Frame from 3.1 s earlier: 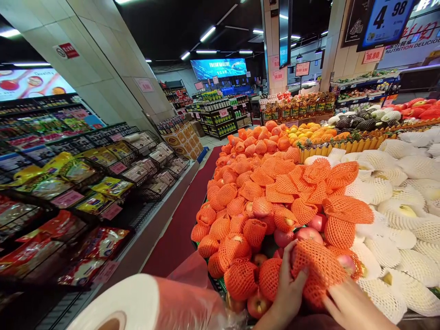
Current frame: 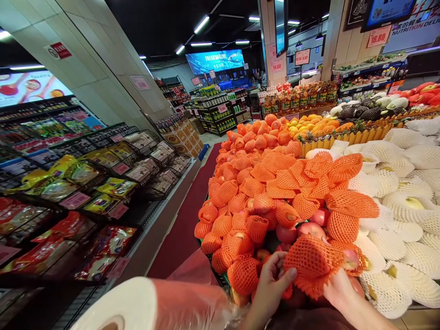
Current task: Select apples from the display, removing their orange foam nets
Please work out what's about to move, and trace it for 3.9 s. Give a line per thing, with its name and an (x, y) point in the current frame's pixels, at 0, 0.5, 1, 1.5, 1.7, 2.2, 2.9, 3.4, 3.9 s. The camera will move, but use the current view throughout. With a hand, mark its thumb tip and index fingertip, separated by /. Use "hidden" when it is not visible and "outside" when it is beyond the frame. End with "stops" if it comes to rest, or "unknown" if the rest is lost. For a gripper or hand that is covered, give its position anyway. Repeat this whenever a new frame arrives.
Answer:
red apple: (311, 263) (323, 272) (314, 265) (293, 260) (298, 261) (243, 227) (243, 206) (246, 210) (243, 211)
orange foam net: (313, 262) (317, 274) (312, 267) (298, 260) (300, 262) (243, 225) (243, 204) (246, 207) (246, 209)
red apple: (311, 232) (311, 232) (311, 232) (311, 232) (311, 232) (311, 232) (306, 234) (306, 236) (296, 244)
left hand: (296, 268)/(292, 260) (295, 265)/(286, 256) (305, 293)/(295, 243) (310, 285)/(281, 240) (309, 288)/(285, 241) (252, 230)/(229, 219) (249, 210)/(233, 199) (257, 211)/(231, 204) (304, 248)/(292, 232)

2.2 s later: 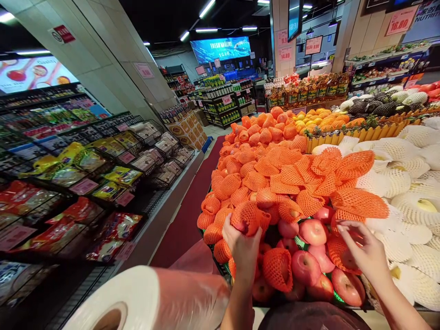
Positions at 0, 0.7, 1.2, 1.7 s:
red apple: (245, 220) (246, 200) (249, 204) (246, 205)
orange foam net: (246, 218) (246, 197) (249, 201) (249, 203)
red apple: (313, 232) (309, 230) (309, 233) (300, 240)
left hand: (255, 223)/(232, 212) (252, 204)/(236, 192) (260, 205)/(234, 197) (307, 245)/(295, 227)
right hand: (336, 229)/(337, 226) (310, 239)/(315, 219) (313, 240)/(313, 221) (323, 240)/(312, 219)

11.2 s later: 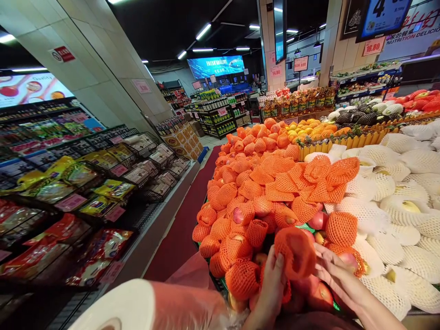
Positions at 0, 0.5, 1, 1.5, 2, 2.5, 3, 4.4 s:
red apple: (296, 254) (290, 258) (286, 253) (288, 255) (271, 245) (280, 252) (276, 250) (269, 244)
orange foam net: (295, 252) (290, 256) (285, 251) (291, 253) (271, 243) (280, 250) (276, 248) (269, 242)
left hand: (282, 254)/(286, 242) (279, 268)/(280, 250) (281, 259)/(285, 245) (281, 256)/(287, 259) (272, 249)/(254, 237) (276, 255)/(274, 244) (275, 252)/(270, 243) (269, 249)/(266, 240)
right hand: (318, 259)/(308, 245) (308, 266)/(306, 263) (306, 257)/(297, 248) (313, 259)/(303, 244) (310, 236)/(306, 236) (297, 250)/(288, 243) (301, 246)/(299, 243) (326, 198)/(333, 195)

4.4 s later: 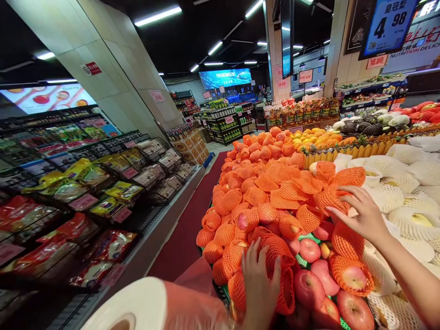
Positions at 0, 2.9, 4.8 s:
orange foam net: (333, 199) outside outside
left hand: (274, 258)/(271, 249) outside (310, 314)/(325, 297)
right hand: (331, 207)/(338, 204) outside/(350, 322) (333, 321)/(314, 284)

